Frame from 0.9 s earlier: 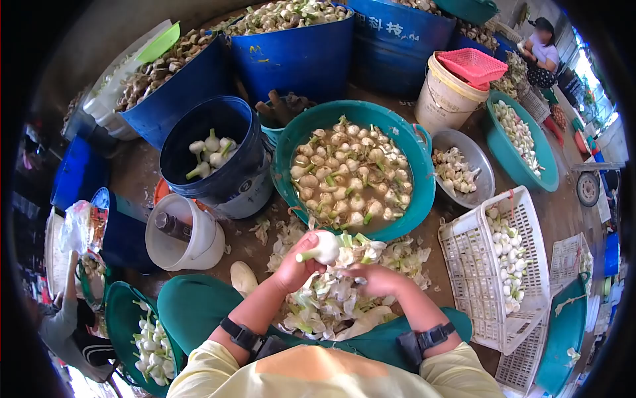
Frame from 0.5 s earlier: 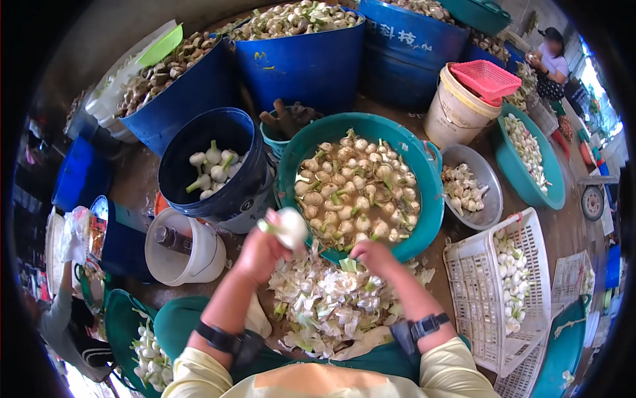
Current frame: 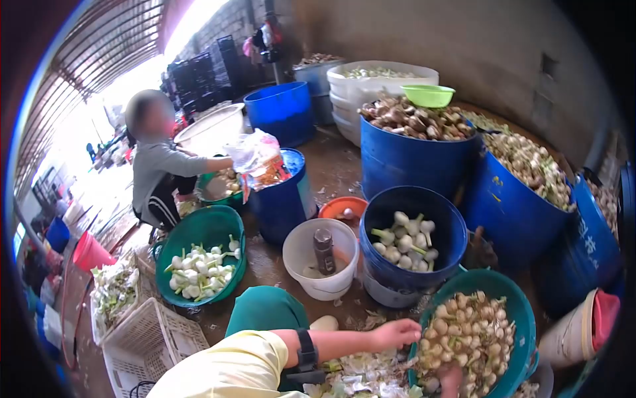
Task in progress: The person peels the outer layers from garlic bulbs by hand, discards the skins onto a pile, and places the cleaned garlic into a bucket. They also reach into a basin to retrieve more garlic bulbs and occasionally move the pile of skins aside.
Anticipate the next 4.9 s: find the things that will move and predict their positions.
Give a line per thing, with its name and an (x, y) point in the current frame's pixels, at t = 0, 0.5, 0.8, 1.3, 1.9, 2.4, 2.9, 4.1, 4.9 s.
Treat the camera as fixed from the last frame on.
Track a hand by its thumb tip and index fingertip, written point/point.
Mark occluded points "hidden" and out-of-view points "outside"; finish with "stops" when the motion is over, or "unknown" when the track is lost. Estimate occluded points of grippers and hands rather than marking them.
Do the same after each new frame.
garlic bulb: hidden (394, 367) (360, 359) (349, 383) (358, 388) outside outside (448, 235) hidden
left hand: (417, 345)/(421, 337) (387, 385)/(403, 365) (358, 369)/(370, 359) (343, 388)/(360, 377) outside/(367, 378) outside (391, 394)/outside (422, 241)/(431, 248) (400, 388)/(422, 377)
right hand: (445, 369)/(450, 366) (409, 376)/(413, 367) (369, 375)/(373, 365) (369, 389)/(370, 385) outside/(374, 394) outside outside (435, 374)/(437, 371) (425, 374)/(427, 370)

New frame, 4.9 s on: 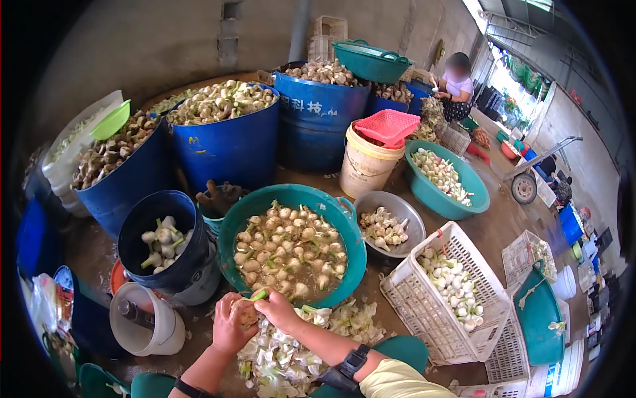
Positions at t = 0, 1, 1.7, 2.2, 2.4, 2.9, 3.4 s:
garlic bulb with green stem: (247, 314) (256, 350) (218, 342) (224, 339) (217, 334) (213, 326) (145, 216)
left hand: (256, 326)/(249, 305) (257, 358)/(250, 336) (198, 327)/(214, 327) (202, 324)/(216, 325) (196, 320)/(212, 321) (193, 313)/(208, 314) (133, 252)/(147, 254)
right hand: (255, 301)/(254, 298) (260, 321)/(260, 315) (261, 318)/(256, 317) (236, 345)/(235, 340) (235, 346)/(236, 340) (256, 370)/(252, 365) (302, 293)/(298, 286)

